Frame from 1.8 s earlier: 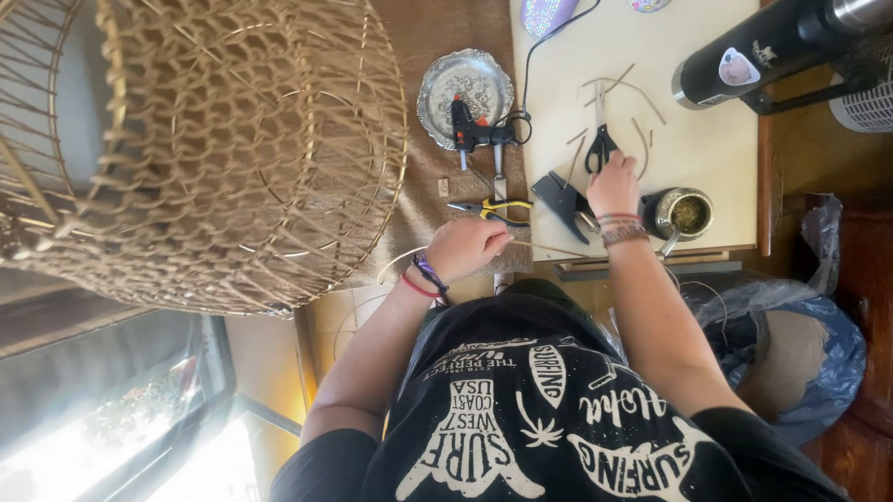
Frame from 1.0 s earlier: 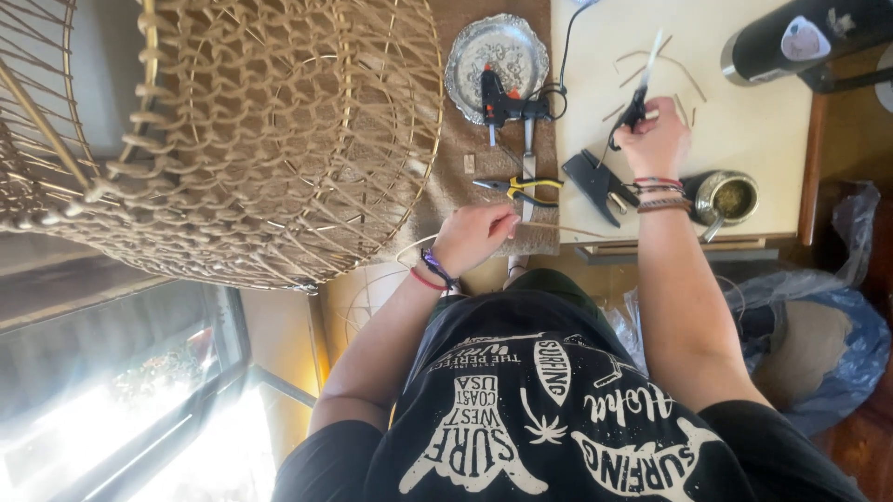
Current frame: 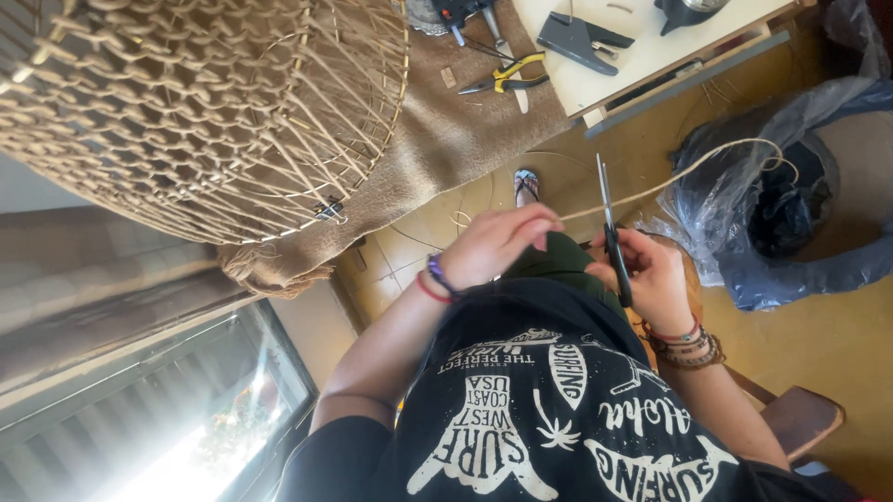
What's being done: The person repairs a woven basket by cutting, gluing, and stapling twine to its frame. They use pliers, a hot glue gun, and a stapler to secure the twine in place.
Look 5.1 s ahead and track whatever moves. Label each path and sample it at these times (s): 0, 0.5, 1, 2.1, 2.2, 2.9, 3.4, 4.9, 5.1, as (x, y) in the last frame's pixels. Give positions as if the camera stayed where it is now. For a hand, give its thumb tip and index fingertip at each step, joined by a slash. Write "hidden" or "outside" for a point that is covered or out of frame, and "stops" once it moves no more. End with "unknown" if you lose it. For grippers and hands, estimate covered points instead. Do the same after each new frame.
black-handled scissors: (611, 234) (598, 243) (591, 214) (576, 32) (556, 45) (511, 9) stops
yellow and black pliers: (502, 79) (502, 79) (502, 79) (502, 79) (502, 79) (501, 87) (514, 82) (427, 205) (424, 188)
long tan twine strand: (561, 219) (570, 227) (581, 196) (543, 30) (527, 35) (464, 67) (420, 129) (358, 253) (363, 237)
short tan twine length: (719, 148) (699, 148) (702, 131) (785, 25) (785, 25) hidden hidden hidden hidden
left hand: (547, 218)/(559, 228) (564, 225)/(564, 238) (585, 196)/(585, 208) (529, 31)/(544, 43) (516, 40)/(532, 47) (469, 73)/(485, 70) (421, 135)/(445, 135) (362, 251)/(381, 259) (365, 235)/(384, 246)
right hand: (585, 268)/(596, 241) (576, 277)/(584, 261) (572, 245)/(582, 234) (587, 65)/(588, 43) (586, 62)/(577, 41) (536, 92)/(516, 61) (541, 92)/(537, 99) (443, 201)/(422, 196) (447, 183)/(414, 179)

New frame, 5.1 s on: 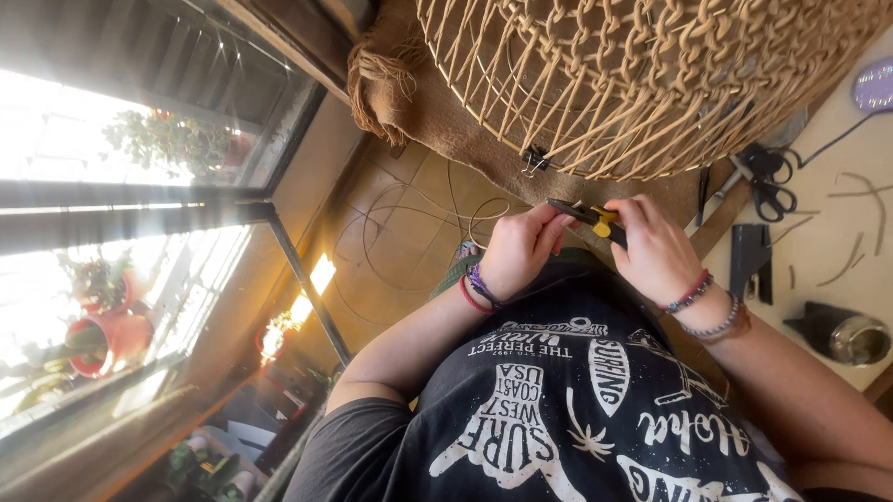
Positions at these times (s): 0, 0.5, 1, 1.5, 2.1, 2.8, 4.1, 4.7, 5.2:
yellow and black pliers: (600, 223) (622, 223) (582, 207) (558, 214) (552, 211) (602, 227) (508, 177) stops
long tan twine strand: (561, 216) (578, 221) (533, 200) (523, 201) (518, 197) (498, 112) (473, 166) (463, 166) (462, 170)
basket's loose twine end: hidden hidden hidden hidden hidden (517, 104) (496, 145) stops
left hand: (567, 219)/(561, 239) (587, 221)/(577, 245) (541, 207)/(543, 224) (525, 204)/(533, 217) (516, 197)/(530, 206) (515, 113)/(512, 105) (486, 166)/(485, 173) (478, 166)/(477, 181) (482, 168)/(475, 188)
right hand: (620, 243)/(609, 213) (636, 247)/(617, 210) (598, 242)/(586, 199) (580, 238)/(576, 219) (569, 243)/(566, 223) (607, 259)/(600, 238) (523, 209)/(525, 186) (523, 204)/(518, 177) (521, 211)/(517, 181)

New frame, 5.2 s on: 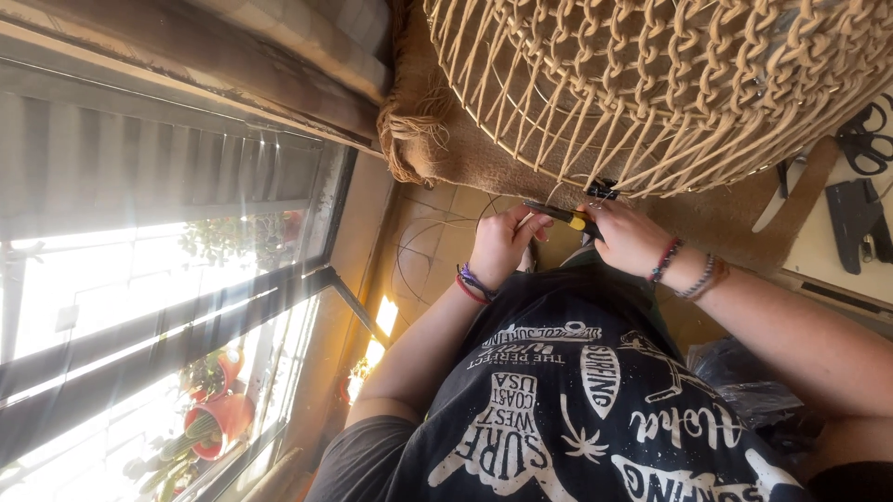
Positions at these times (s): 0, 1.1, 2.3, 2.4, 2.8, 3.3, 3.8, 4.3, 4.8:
yellow and black pliers: (575, 220) (586, 232) (740, 199) (767, 211) stops
black hot glue gun: (857, 107) (857, 107) (857, 107) (857, 107) (822, 85) (835, 72) (868, 54) outside outside
long tan twine strand: (526, 219) (533, 218) (726, 213) (760, 204) (857, 166) (873, 166) (865, 179) (859, 189) outside
left hand: (547, 213)/(543, 233) (566, 235)/(565, 210) (741, 232)/(733, 223) (764, 215)/(767, 213) (855, 175)/(877, 177) (871, 177)/outside (864, 190)/(889, 185) (864, 202)/(873, 195) outside
right hand: (592, 239)/(579, 209) (606, 251)/(592, 221) (739, 215)/(758, 198) (775, 186)/(792, 169) (804, 123)/(822, 81) (825, 105)/(843, 70) (829, 82)/(838, 72) outside outside

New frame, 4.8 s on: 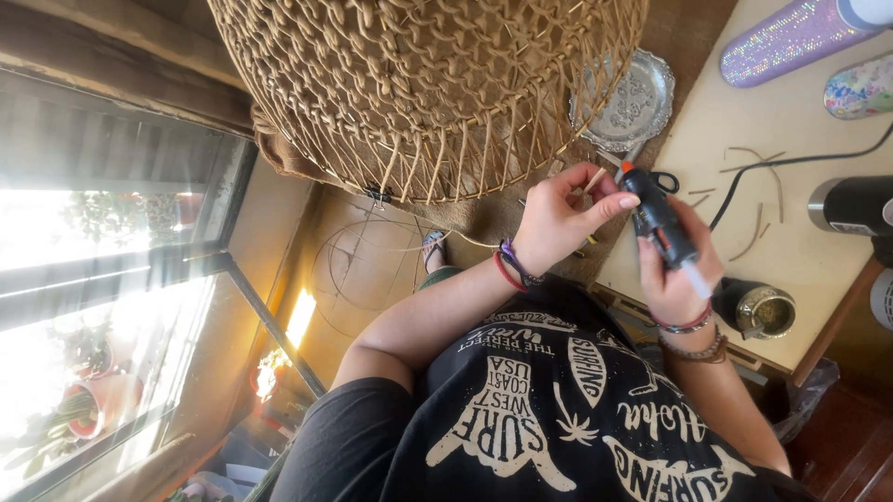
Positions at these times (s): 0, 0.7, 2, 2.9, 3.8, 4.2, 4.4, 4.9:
black hot glue gun: (660, 219) (629, 256) (693, 224) (672, 237) (673, 239) (668, 240) (673, 240) (678, 238)
long tan twine strand: (589, 185) (579, 226) (433, 244) (584, 207) (584, 204) (589, 204) stops
left hand: (634, 199)/(615, 197) (584, 233)/(576, 232) (541, 227)/(522, 243) (570, 227)/(591, 209) (574, 225)/(597, 210) stops
right hand: (645, 233)/(677, 203) (622, 263)/(614, 272) (686, 240)/(662, 221) (672, 252)/(656, 239) (672, 249)/(661, 239) (665, 254)/(673, 225) (670, 256)/(675, 221) (674, 249)/(673, 222)

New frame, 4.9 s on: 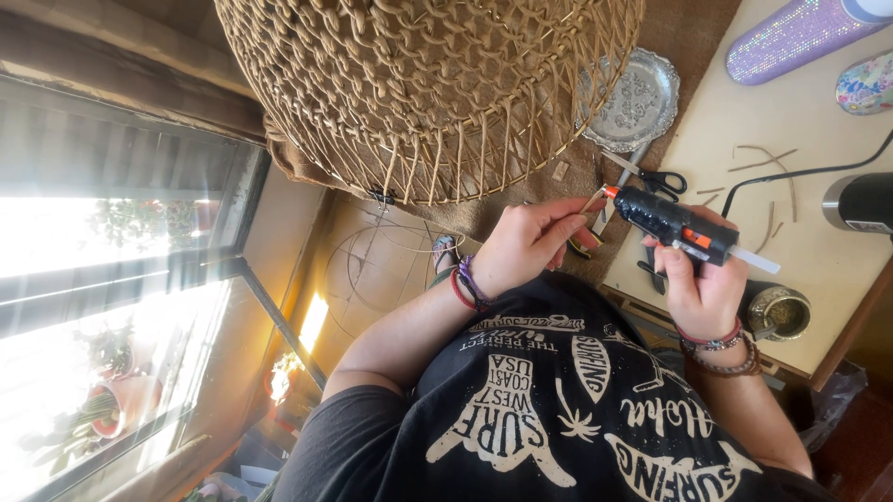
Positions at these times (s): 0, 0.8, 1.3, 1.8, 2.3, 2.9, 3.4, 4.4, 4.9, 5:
black hot glue gun: (674, 226) (675, 228) (680, 225) (654, 177) (604, 135) (593, 163) stops
long tan twine strand: (592, 199) (593, 199) (595, 197) (590, 185) (485, 215) (346, 213) (347, 199) (380, 204) stops
basket's loose twine end: hidden hidden hidden hidden hidden (369, 122) (382, 163) (381, 179) stops
left hand: (580, 218)/(603, 203) (581, 219)/(604, 203) (580, 216)/(603, 202) (577, 204)/(598, 191) (479, 230)/(495, 224) (346, 229)/(355, 221) (346, 208)/(352, 199) (379, 216)/(381, 199) stops
right hand: (674, 241)/(674, 214) (674, 244)/(664, 240) (675, 241)/(658, 249) (643, 195)/(670, 168) (602, 174)/(600, 152) (382, 164)/(388, 121) (382, 166)/(380, 162) (377, 176)/(385, 175) stops

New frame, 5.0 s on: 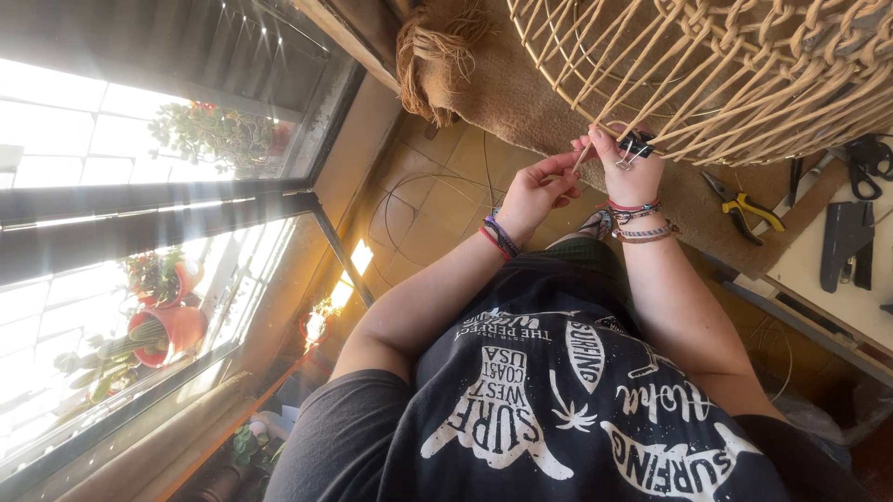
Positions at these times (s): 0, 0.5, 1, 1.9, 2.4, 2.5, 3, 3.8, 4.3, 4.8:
yellow and black pliers: (735, 204) (735, 204) (735, 204) (735, 204) (728, 200) (730, 201) (666, 214) (601, 182) (595, 180) (601, 186)
long tan twine strand: (578, 159) (577, 161) (580, 154) (571, 160) (569, 162) (569, 162) (572, 164) (564, 156) (563, 155) (462, 158)
basket's loose twine end: (599, 128) (598, 129) (597, 129) (588, 139) (585, 137) (583, 139) (587, 142) (582, 139) (584, 137) (592, 136)
left hand: (574, 177)/(579, 157) (573, 176)/(579, 156) (580, 161)/(576, 157) (570, 168)/(568, 161) (569, 170)/(569, 165) (570, 169)/(569, 163) (575, 169)/(574, 165) (566, 161)/(564, 156) (566, 155)/(566, 156) (555, 163)/(550, 170)
right hand: (595, 130)/(602, 126) (587, 130)/(595, 126) (589, 129)/(594, 129) (586, 136)/(582, 135) (730, 216)/(756, 192) (754, 210)/(765, 196) (662, 232)/(667, 206) (622, 205)/(614, 166) (619, 193)/(614, 172) (621, 207)/(615, 183)

